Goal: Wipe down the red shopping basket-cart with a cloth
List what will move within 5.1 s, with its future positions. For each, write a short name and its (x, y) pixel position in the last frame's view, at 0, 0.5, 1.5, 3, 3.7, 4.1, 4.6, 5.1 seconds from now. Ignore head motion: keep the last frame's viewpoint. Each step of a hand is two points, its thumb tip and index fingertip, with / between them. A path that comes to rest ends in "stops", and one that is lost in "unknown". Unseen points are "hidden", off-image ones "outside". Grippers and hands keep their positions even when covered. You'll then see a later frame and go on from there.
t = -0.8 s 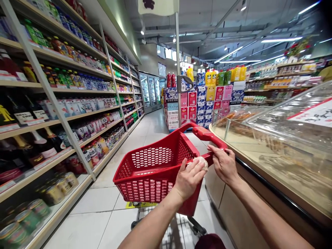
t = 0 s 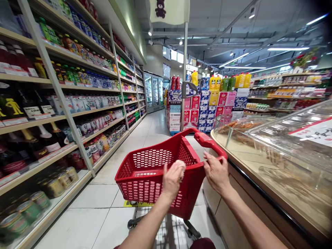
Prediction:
small white cloth: (180, 167) (179, 169) (151, 175) (149, 173) (135, 176) (139, 178) (181, 162) (216, 155)
left hand: (182, 173)/(185, 167) (175, 176)/(178, 170) (148, 183)/(151, 176) (140, 185)/(146, 175) (135, 182)/(140, 173) (138, 183)/(143, 172) (159, 186)/(161, 169) (160, 190)/(163, 173)
right hand: (206, 163)/(203, 153) (192, 171)/(187, 161) (185, 176)/(180, 170) (183, 178)/(180, 170) (185, 177)/(180, 168) (186, 178)/(181, 169) (180, 170)/(176, 164) (213, 167)/(204, 159)

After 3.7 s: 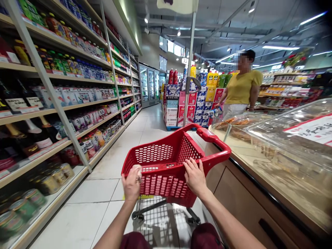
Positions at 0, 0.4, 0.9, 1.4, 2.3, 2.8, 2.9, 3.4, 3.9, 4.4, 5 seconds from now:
red shopping cart: (167, 167) (173, 169) (172, 167) (172, 167) (179, 168) (180, 167) (182, 167) (180, 167) (181, 168) (182, 167) (181, 165)
small white cloth: (138, 172) (142, 174) (184, 158) (217, 150) (218, 159) (202, 163) (216, 153) (233, 147) (203, 161) (207, 156) (210, 158)
left hand: (138, 178)/(142, 169) (141, 179)/(145, 168) (162, 180)/(164, 165) (162, 184)/(165, 168) (172, 186)/(171, 168) (172, 185)/(172, 167) (172, 185)/(173, 167) (172, 186)/(171, 167) (167, 188)/(169, 170) (163, 189)/(165, 170) (163, 188)/(165, 170)
right hand: (187, 171)/(182, 163) (188, 172)/(184, 164) (183, 165)/(179, 159) (214, 162)/(206, 154) (217, 167)/(207, 157) (209, 170)/(198, 160) (217, 166)/(208, 156) (227, 161)/(219, 150) (215, 169)/(203, 158) (215, 167)/(206, 157) (205, 164)/(209, 154)

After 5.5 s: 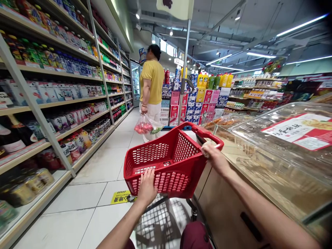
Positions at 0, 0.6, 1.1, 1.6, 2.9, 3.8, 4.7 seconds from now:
small white cloth: (207, 147) (212, 146) (209, 148) (200, 154) (141, 168) (156, 180) (172, 169)
left hand: (152, 187)/(154, 169) (150, 190)/(153, 172) (150, 191)/(153, 172) (152, 193)/(154, 173) (134, 180)/(139, 172) (139, 181)/(144, 168) (150, 183)/(154, 166)
right hand: (207, 154)/(203, 149) (216, 153)/(210, 148) (206, 159)/(199, 154) (199, 163)/(191, 157) (145, 186)/(136, 181) (156, 185)/(151, 182) (174, 176)/(169, 173)

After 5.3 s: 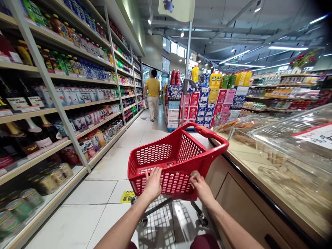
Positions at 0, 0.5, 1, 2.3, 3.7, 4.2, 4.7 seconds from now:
red shopping cart: (172, 164) (172, 164) (169, 166) (168, 166) (170, 178) (176, 182) (185, 170)
small white cloth: (195, 177) (208, 171) (209, 148) (199, 153) (182, 180) (191, 198) (203, 206)
left hand: (157, 186)/(161, 168) (156, 187)/(161, 168) (155, 189)/(160, 170) (149, 193)/(153, 171) (156, 219)/(160, 202) (162, 213)/(161, 204) (172, 202)/(172, 196)
right hand: (196, 177)/(189, 174) (214, 173)/(207, 169) (204, 153)/(200, 150) (202, 159)/(196, 152) (181, 189)/(175, 181) (189, 206)/(188, 203) (186, 211)/(185, 205)

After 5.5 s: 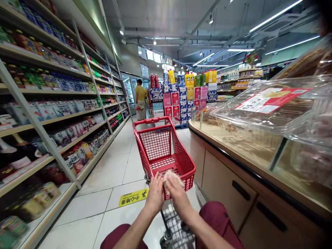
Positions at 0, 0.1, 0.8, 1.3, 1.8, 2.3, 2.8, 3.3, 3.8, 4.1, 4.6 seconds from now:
red shopping cart: (163, 158) (162, 157) (161, 158) (164, 158) (164, 157) (161, 158) (160, 154) (158, 155) (156, 159) stops
small white cloth: (172, 178) (177, 175) (165, 178) (189, 171) (168, 180) (164, 201) (174, 186) (180, 180) (180, 191) (183, 187) (169, 178)
left hand: (159, 192)/(166, 179) (158, 193)/(166, 180) (152, 194)/(161, 185) (153, 195)/(158, 181) (148, 195)/(157, 182) (144, 194)/(154, 184) (161, 194)/(167, 179) (161, 193)/(166, 177) (164, 190)/(167, 179) (164, 189)/(167, 183) (163, 196)/(169, 184)
right hand: (178, 183)/(171, 175) (179, 180)/(173, 172) (172, 186)/(165, 177) (186, 180)/(179, 172) (170, 199)/(164, 193) (165, 208)/(156, 203) (179, 200)/(171, 193) (186, 195)/(178, 190) (186, 194)/(178, 188) (190, 192)/(182, 183) (178, 181)/(171, 174)

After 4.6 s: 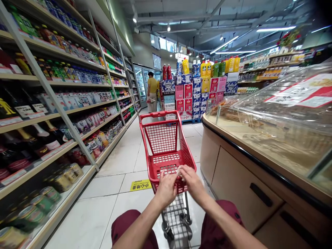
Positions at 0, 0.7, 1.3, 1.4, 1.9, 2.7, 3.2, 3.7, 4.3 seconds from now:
small white cloth: (179, 172) (169, 175) (188, 169) (183, 171) (157, 172) (178, 172) (177, 175) (181, 181) (164, 182)
left hand: (172, 188)/(178, 178) (159, 189)/(164, 180) (161, 187)/(165, 174) (171, 185)/(172, 168) (162, 170)/(166, 169) (187, 181)/(189, 176) (183, 183)/(186, 176) (178, 183)/(181, 177) (167, 184)/(171, 178)
right hand: (188, 176)/(182, 168) (180, 183)/(172, 175) (187, 176)/(182, 168) (188, 173)/(184, 166) (186, 165)/(183, 159) (194, 174)/(192, 164) (190, 179)/(189, 168) (190, 181)/(188, 171) (192, 180)/(192, 169)

